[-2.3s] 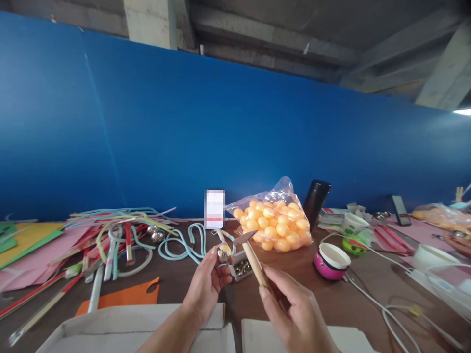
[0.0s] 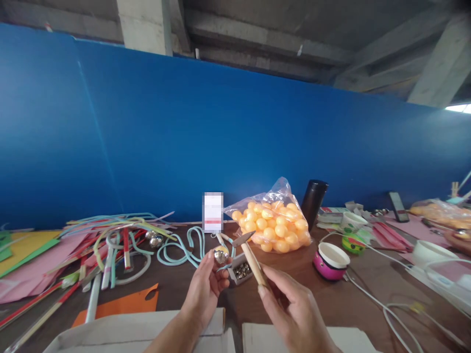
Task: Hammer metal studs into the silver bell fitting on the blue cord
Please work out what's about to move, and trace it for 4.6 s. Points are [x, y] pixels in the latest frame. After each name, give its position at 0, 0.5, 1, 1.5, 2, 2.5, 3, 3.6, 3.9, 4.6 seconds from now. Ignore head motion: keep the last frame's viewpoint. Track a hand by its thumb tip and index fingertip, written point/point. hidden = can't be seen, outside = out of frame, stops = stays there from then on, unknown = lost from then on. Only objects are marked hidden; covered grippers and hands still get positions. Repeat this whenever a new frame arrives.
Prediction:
small wooden-handled hammer: [253, 265] [252, 265] [244, 271] [254, 264] [249, 269] [255, 264] [248, 271] [251, 265] [275, 267] hidden
right hand: [264, 289]/[255, 267] [261, 289]/[253, 271] [257, 292]/[250, 274] [262, 288]/[255, 268] [259, 294]/[251, 272] [263, 292]/[258, 269] [258, 297]/[251, 272] [263, 287]/[256, 267] [286, 285]/[279, 266] [264, 273]/[258, 264]

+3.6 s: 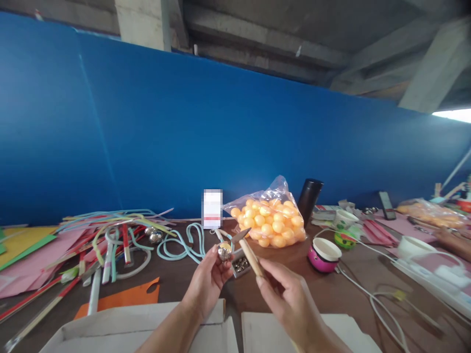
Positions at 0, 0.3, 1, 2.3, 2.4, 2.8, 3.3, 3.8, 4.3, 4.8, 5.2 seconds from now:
small wooden-handled hammer: [251, 259] [273, 262] hidden [277, 266] [277, 266] hidden hidden hidden hidden hidden hidden
left hand: [219, 249]/[225, 246] [219, 249]/[226, 249] [217, 248]/[225, 250] [219, 248]/[227, 253] [218, 248]/[226, 253] [218, 248]/[226, 251] [217, 247]/[226, 252] [217, 248]/[226, 253] [219, 247]/[230, 255] stops
right hand: [262, 278]/[256, 260] [284, 278]/[277, 260] [263, 267]/[257, 259] [247, 259]/[243, 260] [247, 257]/[244, 259] [246, 245]/[247, 250] [241, 243]/[240, 250] [235, 246]/[236, 255] [234, 253]/[231, 253] [234, 253]/[234, 254] [235, 252]/[236, 254]

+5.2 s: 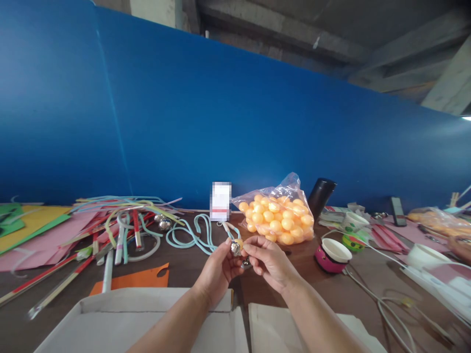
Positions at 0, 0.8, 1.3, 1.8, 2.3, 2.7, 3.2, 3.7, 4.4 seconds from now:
left hand: [231, 241]/[240, 246] [232, 240]/[241, 247] [232, 239]/[241, 248] [234, 241]/[242, 249] [233, 240]/[243, 252] stops
right hand: [246, 245]/[247, 247] [245, 247]/[245, 249] [245, 246]/[247, 250] [244, 248]/[246, 253] [245, 248]/[247, 253] [246, 247]/[247, 253] [246, 247]/[247, 254] stops

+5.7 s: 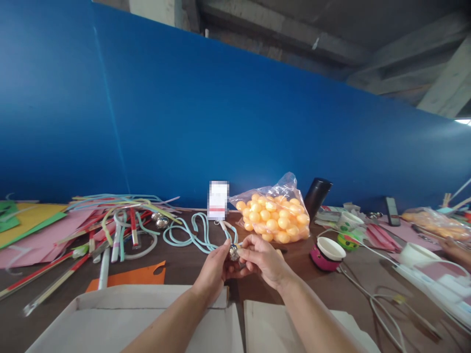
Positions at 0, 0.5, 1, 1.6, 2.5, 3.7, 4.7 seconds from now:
small wooden-handled hammer: hidden [297, 300] [288, 273] [259, 247] [249, 257] stops
silver bell fitting: [234, 253] [232, 249] [232, 246] [230, 240] [228, 240] stops
left hand: [231, 241]/[240, 254] [230, 239]/[239, 249] [226, 238]/[234, 250] [225, 239]/[229, 235] [222, 239]/[226, 238] stops
right hand: [239, 250]/[246, 250] [256, 235]/[256, 242] [290, 286]/[294, 288] [261, 261]/[253, 256] [258, 276]/[247, 278] [256, 276]/[246, 273] [255, 278]/[245, 267]

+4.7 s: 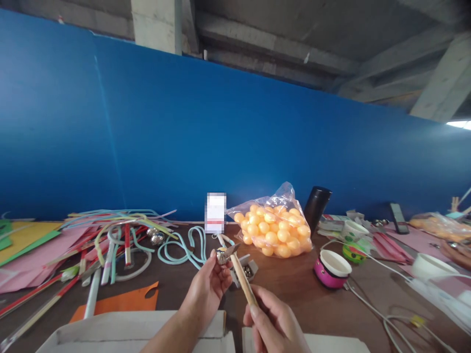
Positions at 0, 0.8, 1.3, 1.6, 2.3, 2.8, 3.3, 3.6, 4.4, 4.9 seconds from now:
right hand: [252, 302]/[242, 288] [252, 303]/[243, 288] [253, 301]/[243, 291] [254, 300]/[243, 292] [253, 303]/[241, 295] [253, 300]/[242, 294] [252, 305]/[241, 294] [255, 305]/[242, 294] [251, 306]/[241, 299] [255, 302]/[244, 291]

